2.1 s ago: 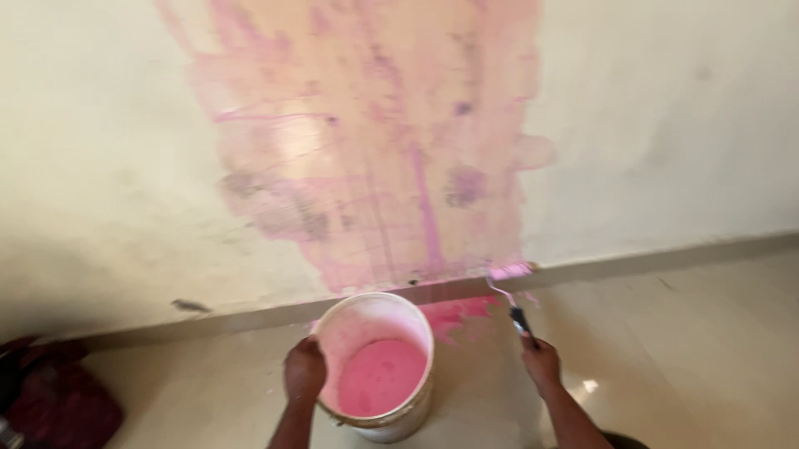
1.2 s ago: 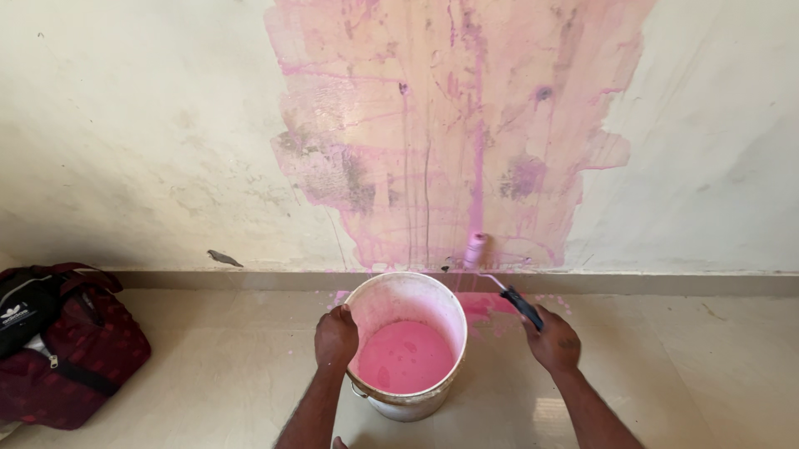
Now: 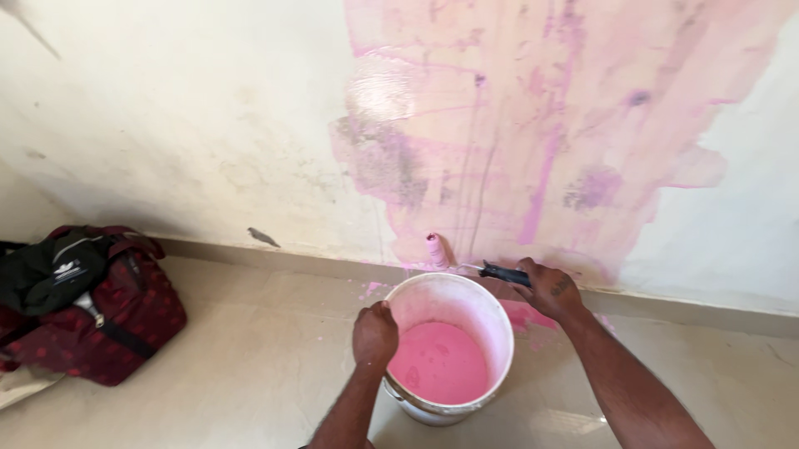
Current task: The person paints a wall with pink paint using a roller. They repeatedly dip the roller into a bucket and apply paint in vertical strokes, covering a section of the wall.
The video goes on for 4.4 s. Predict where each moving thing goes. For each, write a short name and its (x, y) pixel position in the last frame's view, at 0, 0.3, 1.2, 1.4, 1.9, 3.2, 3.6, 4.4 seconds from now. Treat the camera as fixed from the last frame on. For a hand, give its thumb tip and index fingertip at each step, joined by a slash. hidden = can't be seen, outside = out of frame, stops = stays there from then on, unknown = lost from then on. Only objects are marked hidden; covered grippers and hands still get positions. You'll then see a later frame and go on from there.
small paint roller with black handle: (488, 269) (563, 279) (595, 239) (507, 217) (367, 176) (784, 208) (632, 168) (434, 116)
right hand: (510, 287)/(521, 267) (585, 303)/(601, 279) (622, 268)/(637, 253) (531, 242)/(546, 224) (387, 195)/(403, 179) outside (665, 196)/(674, 182) (457, 136)/(466, 128)

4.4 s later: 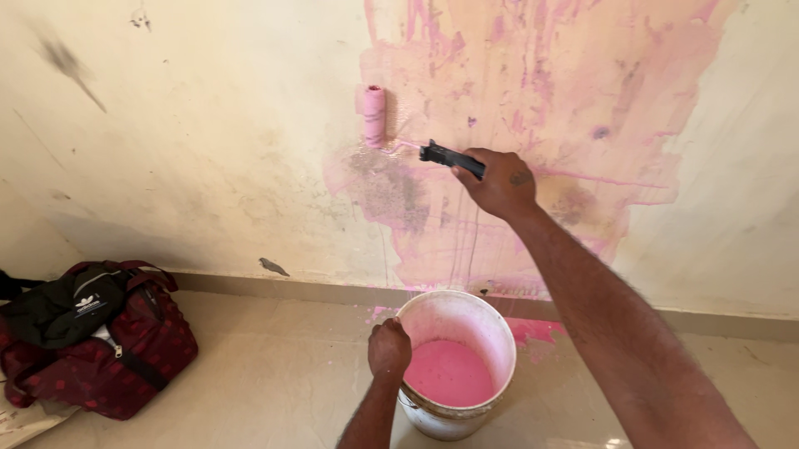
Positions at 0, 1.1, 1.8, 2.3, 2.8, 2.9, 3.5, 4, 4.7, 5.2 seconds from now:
small paint roller with black handle: (432, 152) (694, 50) (636, 135) (591, 304) (577, 340) (577, 321) (624, 88) (618, 108) (562, 331) (559, 351)
left hand: (395, 317)/(396, 326) (387, 314)/(386, 327) (386, 315)/(387, 327) (376, 319)/(373, 329) (375, 320)/(372, 329) (376, 320)/(374, 329) (382, 319)/(382, 330) (383, 319)/(383, 330) (374, 321)/(372, 335) (374, 322)/(371, 330)
right hand: (453, 169)/(460, 162) (712, 88)/(698, 104) (640, 170)/(628, 192) (593, 319)/(586, 330) (578, 348)/(576, 376) (579, 335)/(576, 357) (632, 125)/(629, 149) (624, 144)/(617, 177) (563, 345)/(565, 368) (558, 359)/(560, 385)

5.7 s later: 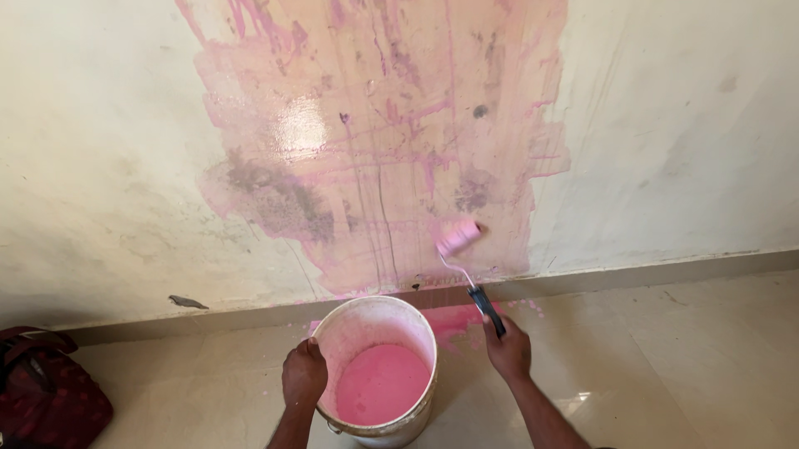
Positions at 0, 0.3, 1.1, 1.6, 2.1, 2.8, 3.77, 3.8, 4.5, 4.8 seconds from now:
small paint roller with black handle: (477, 293) (431, 243) (335, 222) (506, 195) (551, 271) (399, 293) (552, 210) (556, 209) (349, 231) (332, 273)
left hand: (312, 338)/(316, 349) (318, 336)/(321, 347) (328, 333)/(333, 338) (320, 332)/(326, 344) (313, 340)/(316, 352) (324, 347)/(326, 351) (320, 333)/(326, 344) (320, 332)/(326, 344) (331, 330)/(336, 336) (337, 330)/(343, 336)
right hand: (483, 315)/(490, 321) (447, 265)/(458, 263) (353, 234)/(368, 224) (529, 217)/(545, 213) (569, 287)/(582, 278) (416, 304)/(428, 291) (574, 233)/(593, 224) (579, 231)/(599, 221) (369, 240)/(381, 227) (342, 271)/(348, 266)

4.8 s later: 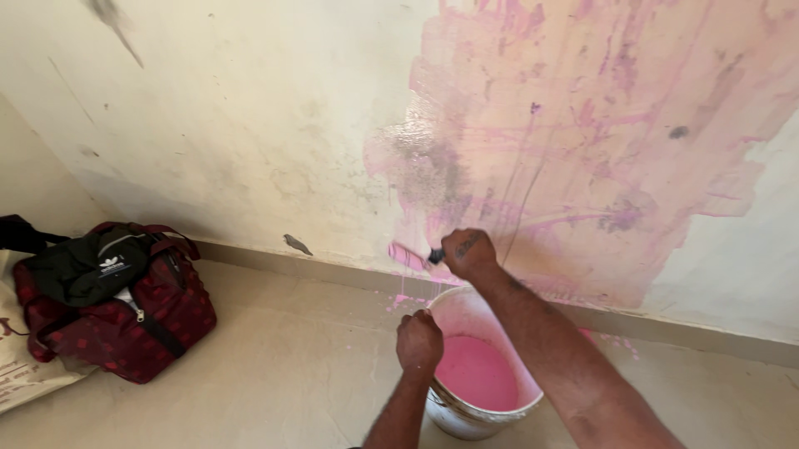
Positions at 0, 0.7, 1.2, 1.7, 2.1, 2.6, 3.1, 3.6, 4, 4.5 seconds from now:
small paint roller with black handle: (436, 256) (489, 196) (646, 52) (630, 215) (581, 337) (605, 391) (566, 360) (552, 359) (565, 342) (582, 281)
left hand: (426, 311)/(427, 319) (425, 308)/(425, 315) (421, 306)/(421, 314) (413, 308)/(413, 320) (406, 309)/(403, 318) (403, 312)/(400, 319) (403, 314)/(400, 322) (403, 313)/(400, 322) (408, 309)/(400, 301) (581, 291)/(553, 314)
right hand: (446, 256)/(453, 254) (507, 198)/(517, 184) (687, 63)/(723, 45) (639, 243)/(636, 255) (584, 350)/(587, 381) (605, 401)/(603, 401) (565, 365)/(568, 369) (544, 365)/(545, 367) (562, 365)/(563, 356) (578, 322)/(586, 301)

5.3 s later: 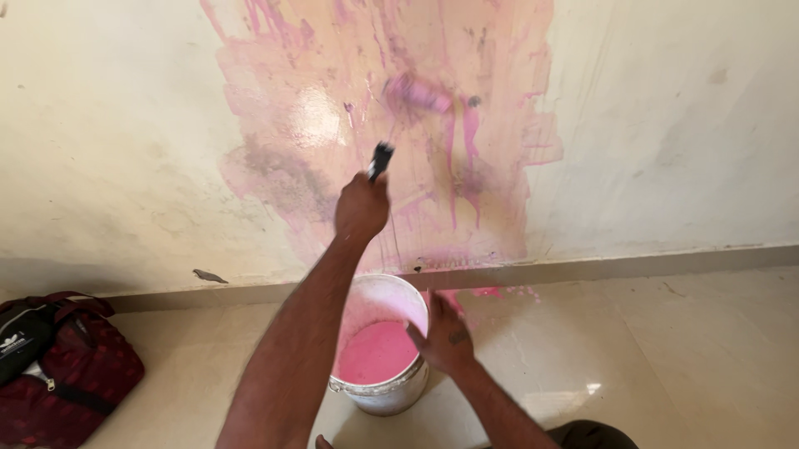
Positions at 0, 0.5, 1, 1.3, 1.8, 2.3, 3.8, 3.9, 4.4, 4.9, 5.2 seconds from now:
small paint roller with black handle: (383, 152) (322, 210) (315, 262) (312, 246) (286, 79) hidden (438, 193) (412, 192) (199, 216) (305, 187) (435, 164)
left hand: (384, 174)/(372, 189) (321, 230)/(309, 241) (313, 279)/(302, 288) (313, 265)/(305, 272) (293, 105)/(291, 130) (254, 16)/(268, 51) (428, 209)/(417, 193) (400, 208)/(390, 192) (191, 237)/(175, 224) (291, 204)/(283, 186) (422, 182)/(413, 166)
right hand: (408, 326)/(431, 290) (406, 304)/(429, 277) (413, 297)/(437, 282) (413, 298)/(436, 283) (410, 296)/(431, 280) (409, 297)/(431, 282) (406, 304)/(429, 288) (407, 303)/(429, 288) (410, 300)/(432, 285) (404, 300)/(427, 284) (400, 304)/(422, 288)

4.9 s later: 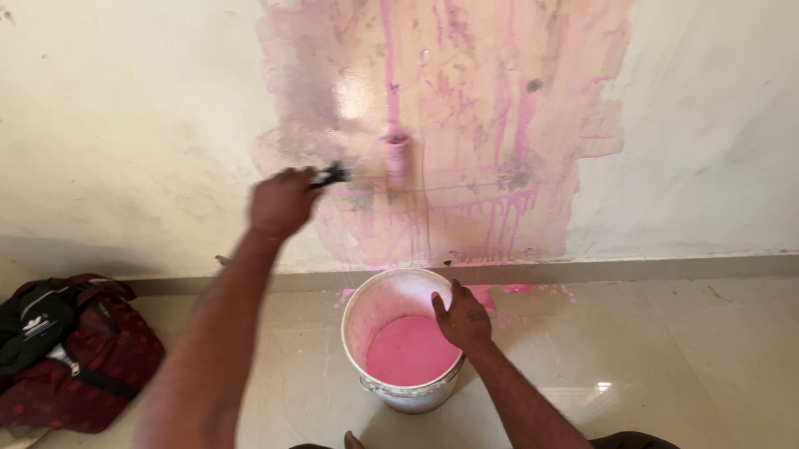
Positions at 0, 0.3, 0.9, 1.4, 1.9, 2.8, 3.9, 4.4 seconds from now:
small paint roller with black handle: (336, 173) (476, 153) (374, 138) (195, 155) (381, 214) (425, 242) (365, 264) (474, 245)
left hand: (321, 191)/(312, 173) (461, 172)/(451, 155) (357, 158)/(347, 137) (185, 180)/(167, 163) (367, 227)/(361, 211) (411, 253)/(406, 241) (353, 276)/(345, 268) (460, 255)/(453, 245)
right hand: (434, 294)/(456, 279) (429, 299)/(451, 283) (433, 296)/(455, 281) (435, 294)/(456, 279) (430, 298)/(451, 283) (432, 305)/(453, 287) (441, 306)/(455, 287) (437, 316)/(448, 294)

